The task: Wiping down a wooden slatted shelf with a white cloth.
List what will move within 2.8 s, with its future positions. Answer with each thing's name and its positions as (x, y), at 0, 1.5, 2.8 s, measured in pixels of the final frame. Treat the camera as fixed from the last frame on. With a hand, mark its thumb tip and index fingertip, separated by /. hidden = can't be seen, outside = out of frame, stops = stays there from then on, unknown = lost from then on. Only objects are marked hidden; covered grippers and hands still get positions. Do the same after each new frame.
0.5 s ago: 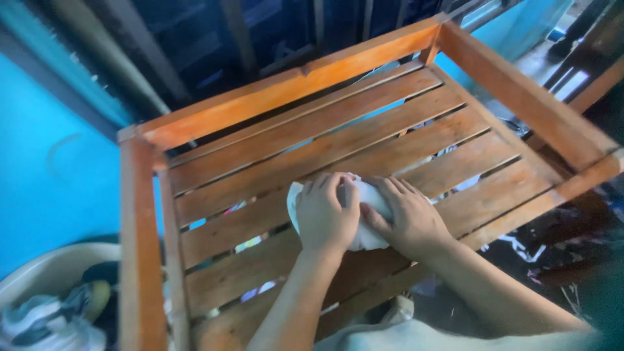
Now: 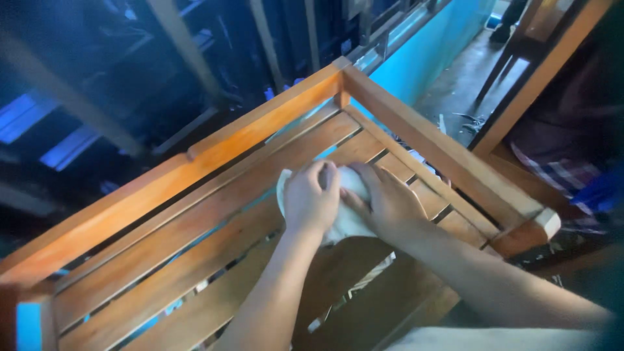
white cloth: (339, 205) (218, 343) (353, 237)
left hand: (336, 169)/(333, 171) (198, 342)/(183, 323) (355, 222)/(337, 200)
right hand: (337, 189)/(348, 168) (210, 301)/(224, 286) (374, 202)/(373, 206)

